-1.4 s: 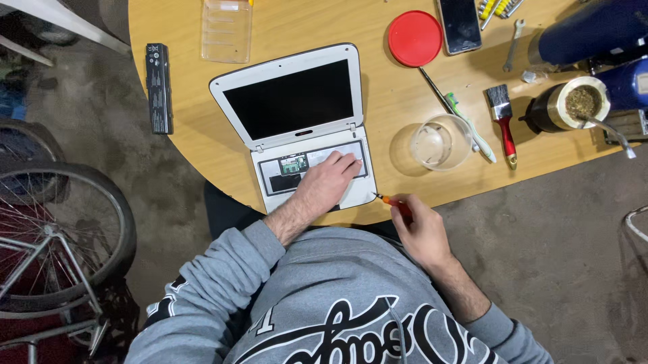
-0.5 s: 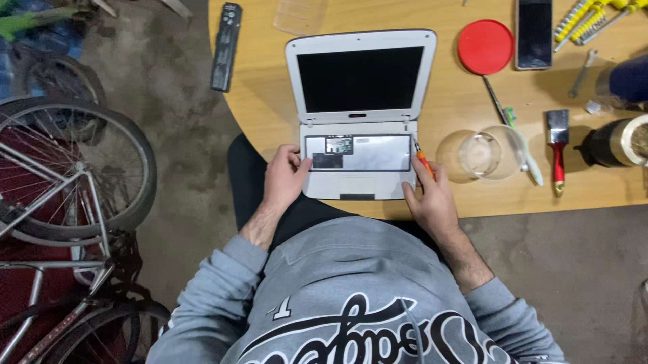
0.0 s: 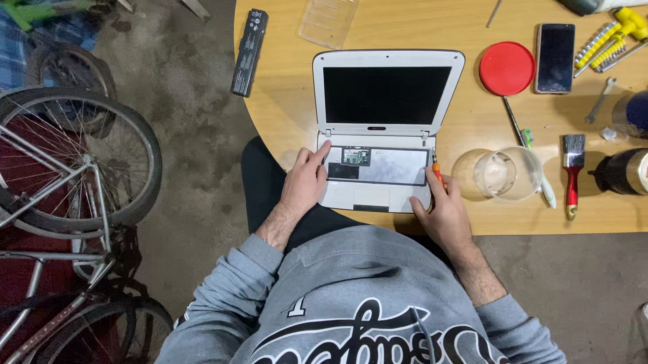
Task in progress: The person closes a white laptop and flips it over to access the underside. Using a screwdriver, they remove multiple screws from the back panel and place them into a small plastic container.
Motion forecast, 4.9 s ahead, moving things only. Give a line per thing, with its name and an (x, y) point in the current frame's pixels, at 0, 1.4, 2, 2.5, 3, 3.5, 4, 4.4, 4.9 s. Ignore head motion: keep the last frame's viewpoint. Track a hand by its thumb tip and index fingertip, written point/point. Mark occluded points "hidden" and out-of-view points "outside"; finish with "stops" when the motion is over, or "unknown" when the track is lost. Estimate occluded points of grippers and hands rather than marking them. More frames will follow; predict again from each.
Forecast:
small white and dark gray laptop: (377, 133) (374, 134) (374, 134) (374, 131) (379, 128) (380, 149) (375, 173) (372, 171) (370, 165)
small orange screwdriver: (436, 170) (447, 169) (450, 174) stops
left hand: (321, 167)/(329, 144) (324, 160)/(315, 142) (318, 148)/(311, 129) (321, 118)/(320, 120) (317, 76)/(319, 44) (315, 107)/(326, 92) (316, 209)/(330, 197) (322, 205)/(328, 194) (335, 201)/(331, 168)
right hand: (412, 200)/(427, 169) (413, 196)/(432, 177) (407, 191)/(415, 167) (426, 166)/(434, 144) (452, 100)/(464, 72) (455, 112)/(454, 92) (428, 222)/(418, 209) (417, 218)/(420, 204) (418, 210)/(414, 191)

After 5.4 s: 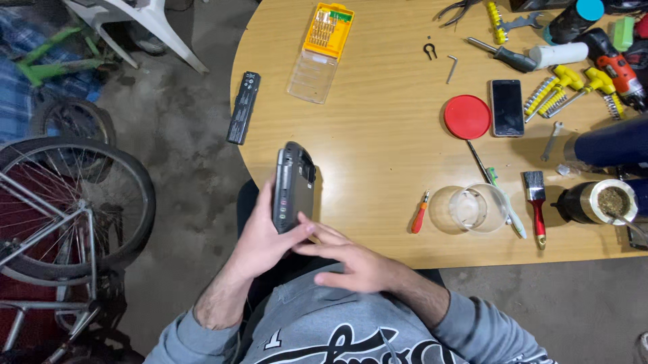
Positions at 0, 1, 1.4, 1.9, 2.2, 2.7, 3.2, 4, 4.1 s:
small white and dark gray laptop: (294, 189) (342, 204) (353, 203) (356, 195) (356, 195) (367, 196) stops
small orange screwdriver: (420, 214) (420, 214) (420, 214) (420, 214) (436, 213) (446, 235) (543, 246) (507, 200) (505, 198)
left hand: (322, 223)/(277, 164) (305, 219)/(299, 196) (313, 216)/(304, 197) (316, 208)/(301, 187) (318, 207)/(304, 181) (372, 231)/(379, 184) (381, 240)/(392, 190) stops
right hand: (314, 278)/(293, 249) (382, 233)/(396, 210) (392, 233)/(408, 208) (424, 229)/(424, 211) (419, 234)/(426, 221) (422, 252)/(424, 240) (533, 251)/(510, 248) (477, 210)/(485, 206) (477, 209)/(483, 204)

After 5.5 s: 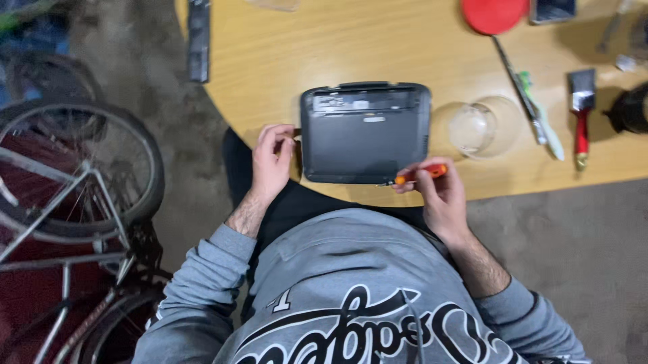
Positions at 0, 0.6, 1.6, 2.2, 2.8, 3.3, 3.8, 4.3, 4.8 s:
small orange screwdriver: (419, 176) (334, 159) (341, 133) (324, 157) (324, 157) (323, 162) (322, 165) (307, 171) (304, 172)
left hand: (289, 140)/(293, 128) (302, 182)/(301, 153) (302, 151)/(299, 133) (304, 185)/(301, 150) (308, 177)/(302, 149) stops
right hand: (423, 171)/(421, 167) (327, 165)/(334, 149) (334, 135)/(345, 121) (317, 164)/(322, 150) (318, 163)/(323, 152) (316, 170)/(319, 156) (315, 173)/(314, 159) (307, 172)/(312, 171) (302, 169)/(315, 164)

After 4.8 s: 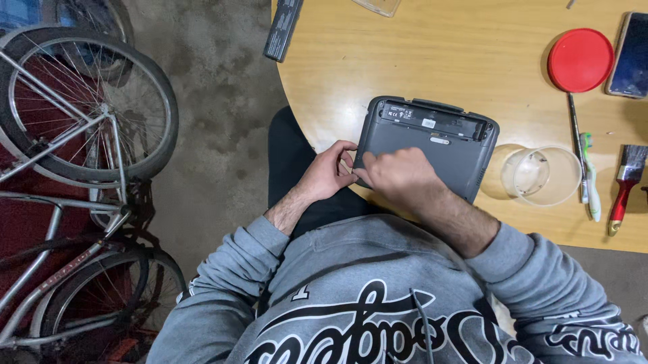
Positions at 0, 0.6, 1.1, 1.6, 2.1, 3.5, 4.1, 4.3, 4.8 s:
right hand: (365, 172)/(379, 170) (373, 176)/(382, 175) (367, 179)/(372, 169) (373, 175)/(378, 182) (365, 179)/(373, 182) (365, 182)/(376, 183) (362, 180)/(374, 186) (359, 189)/(366, 169) (363, 182)/(374, 182)

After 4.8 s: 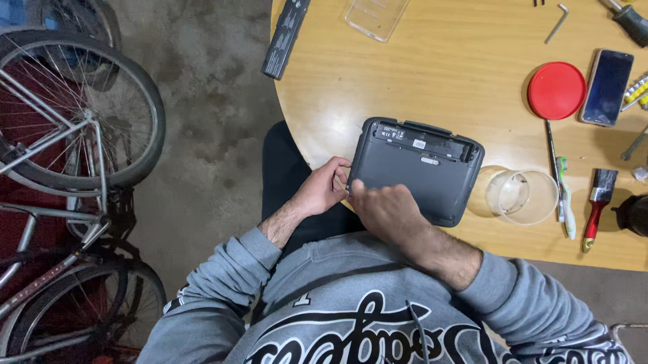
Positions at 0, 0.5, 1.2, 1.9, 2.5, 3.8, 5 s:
small white and dark gray laptop: (416, 171) (416, 172) (411, 172) (401, 167) stops
small orange screwdriver: (354, 191) (354, 192) (409, 213) (468, 236) (551, 227) (494, 238) (477, 230)
left hand: (347, 194)/(349, 166) (346, 194)/(349, 167) (345, 194)/(348, 168) (391, 189)/(398, 184) (450, 221)/(478, 194) (443, 223)/(477, 194) (448, 221)/(468, 206)
right hand: (355, 200)/(366, 200) (354, 199)/(366, 203) (354, 198)/(360, 211) (459, 236)/(462, 227) (550, 221)/(555, 221) (488, 233)/(497, 231) (468, 225)/(477, 222)

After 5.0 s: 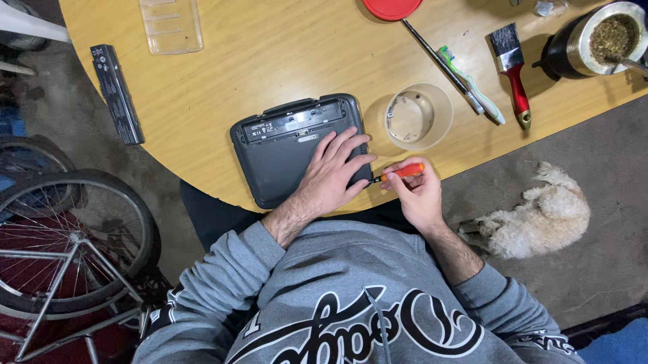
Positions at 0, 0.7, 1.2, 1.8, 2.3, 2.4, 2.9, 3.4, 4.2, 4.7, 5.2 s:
small orange screwdriver: (401, 173) (400, 177) (394, 183) (373, 189) (371, 187) (370, 188) (375, 189) stops
left hand: (365, 183)/(372, 159) (359, 186)/(372, 164) (359, 187)/(370, 165) (365, 190)/(369, 169) (370, 189)/(363, 182) stops
right hand: (389, 173)/(399, 165) (387, 178)/(398, 169) (379, 184)/(394, 175) (376, 192)/(386, 194) (373, 196)/(381, 186) (374, 197)/(382, 187) (370, 204)/(387, 192) (374, 195)/(392, 194) (377, 202)/(388, 196) (374, 200)/(387, 192) (381, 193)/(394, 189)

